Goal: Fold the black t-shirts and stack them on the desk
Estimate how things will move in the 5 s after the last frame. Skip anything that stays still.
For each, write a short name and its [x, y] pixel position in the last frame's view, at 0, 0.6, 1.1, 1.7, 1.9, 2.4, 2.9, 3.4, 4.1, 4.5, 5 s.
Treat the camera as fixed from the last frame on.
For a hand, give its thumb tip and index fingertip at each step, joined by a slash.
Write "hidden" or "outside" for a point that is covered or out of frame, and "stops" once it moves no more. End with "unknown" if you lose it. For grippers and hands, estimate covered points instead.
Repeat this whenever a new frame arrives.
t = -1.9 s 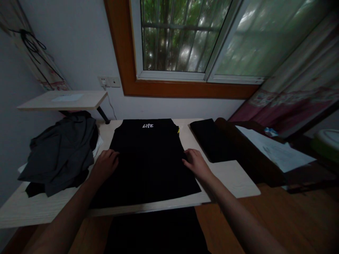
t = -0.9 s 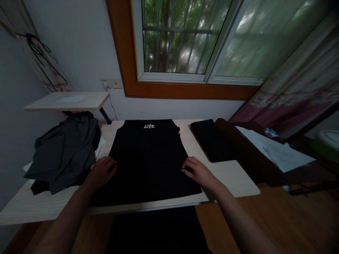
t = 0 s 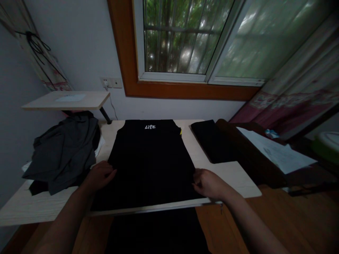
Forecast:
black t-shirt with white and yellow print: [150, 159] [150, 159] [150, 159] [150, 159] [150, 159] [150, 159] [150, 159] [150, 159] [150, 160] [142, 160] [137, 159]
left hand: [116, 170]/[111, 178] [119, 164]/[124, 154] [119, 164]/[123, 155] [119, 164]/[124, 155] [126, 159]/[129, 151] [147, 149]/[146, 140] [123, 154]/[122, 146] [120, 154]/[121, 147] [118, 154]/[121, 148] stops
right hand: [194, 184]/[201, 192] [147, 147]/[149, 137] [158, 143]/[161, 136] [177, 143]/[180, 136] [178, 143]/[180, 136] [179, 143]/[179, 137] [180, 145]/[181, 139] [183, 155]/[185, 146] [188, 159]/[184, 154] [157, 142]/[156, 138] [139, 158]/[135, 156]

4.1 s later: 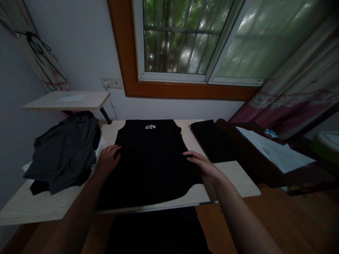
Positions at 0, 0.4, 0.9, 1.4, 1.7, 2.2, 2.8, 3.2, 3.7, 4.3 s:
black t-shirt with white and yellow print: [150, 159] [143, 159] [137, 159] [138, 159] [140, 161] [147, 164] [147, 164] [148, 165] [143, 164] [142, 165]
left hand: [119, 154]/[121, 148] [119, 154]/[121, 149] [119, 153]/[121, 150] [120, 153]/[122, 153] [124, 159]/[128, 158] [127, 168]/[125, 173] [141, 171]/[140, 171] [143, 170]/[140, 169] [119, 198]/[124, 187] [124, 149]/[123, 142]
right hand: [188, 158]/[184, 154] [157, 141]/[157, 137] [139, 158]/[135, 155] [160, 155]/[160, 155] [166, 161]/[166, 160] [170, 158]/[169, 158] [171, 134]/[167, 133] [177, 131]/[172, 130] [144, 127]/[136, 125] [156, 143]/[157, 138]

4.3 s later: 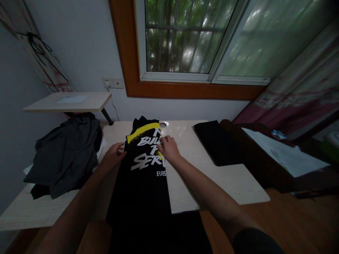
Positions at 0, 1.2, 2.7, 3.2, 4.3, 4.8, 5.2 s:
black t-shirt with white and yellow print: [144, 168] [156, 181] stops
left hand: [126, 151]/[125, 144] [139, 151]/[136, 154] [132, 152]/[132, 152] [135, 139]/[132, 135] [141, 128]/[140, 128] [141, 131]/[139, 128] [140, 131]/[139, 128]
right hand: [158, 145]/[160, 140] [170, 161]/[169, 162] [153, 134]/[148, 131] [163, 153]/[161, 146] [171, 150]/[167, 146] [163, 132]/[162, 127] [159, 130]/[156, 123]

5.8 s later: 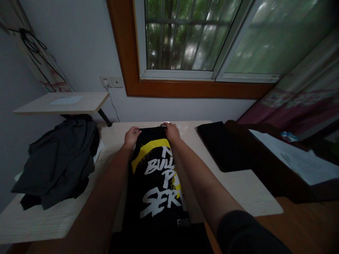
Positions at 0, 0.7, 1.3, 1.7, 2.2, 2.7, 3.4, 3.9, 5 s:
black t-shirt with white and yellow print: [155, 183] [155, 184] [155, 184] [155, 185] [156, 184] [155, 184] [155, 184] [152, 175] [153, 167]
left hand: [141, 131]/[139, 129] [137, 135]/[138, 131] [136, 146]/[135, 142] [134, 160]/[135, 151] [135, 164]/[137, 154] [136, 164]/[137, 152] [137, 161]/[141, 155] [136, 150]/[140, 148] [131, 143]/[134, 141]
right hand: [166, 129]/[162, 125] [166, 141]/[162, 136] [166, 144]/[164, 138] [167, 150]/[163, 144] [168, 150]/[164, 144] [169, 151]/[166, 146] [170, 151]/[169, 151] [167, 142]/[167, 143] [161, 139]/[160, 134]

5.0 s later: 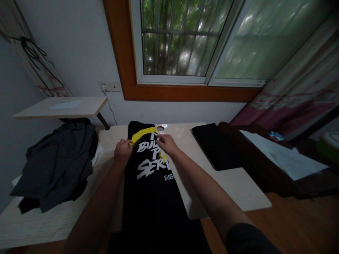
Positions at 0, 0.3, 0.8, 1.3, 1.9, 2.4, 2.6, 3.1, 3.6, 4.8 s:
black t-shirt with white and yellow print: [150, 168] [151, 167] [162, 164] [161, 165] stops
left hand: [129, 145]/[132, 143] [133, 141]/[136, 138] [139, 139]/[140, 135] [142, 148]/[141, 139] [141, 149]/[142, 149] [143, 151]/[141, 152] [142, 151]/[140, 153] [142, 147]/[141, 144] [142, 136]/[140, 132] [148, 141]/[150, 136]
right hand: [158, 141]/[157, 136] [164, 142]/[161, 137] [172, 139]/[171, 135] [174, 148]/[172, 141] [171, 152]/[169, 148] [155, 180]/[150, 178] [149, 195]/[139, 195] [147, 205]/[141, 206] [146, 209]/[137, 212] [147, 207]/[140, 202]

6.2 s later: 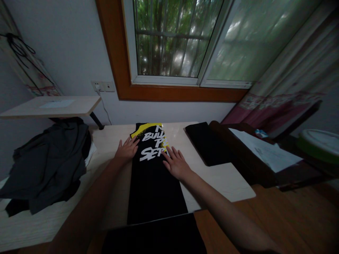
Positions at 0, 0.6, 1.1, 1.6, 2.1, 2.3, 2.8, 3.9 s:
left hand: [137, 147]/[140, 140] [131, 150]/[138, 147] [133, 159]/[140, 154] [134, 162]/[142, 154] [133, 158]/[144, 155] [136, 161]/[147, 159] [139, 166]/[148, 162] [133, 186]/[144, 180]
right hand: [165, 162]/[162, 152] [170, 157]/[166, 152] [172, 158]/[166, 156] [172, 159]/[167, 157] [172, 158]/[167, 157] [172, 158]/[168, 157] [168, 164]/[165, 163] [174, 186]/[168, 183]

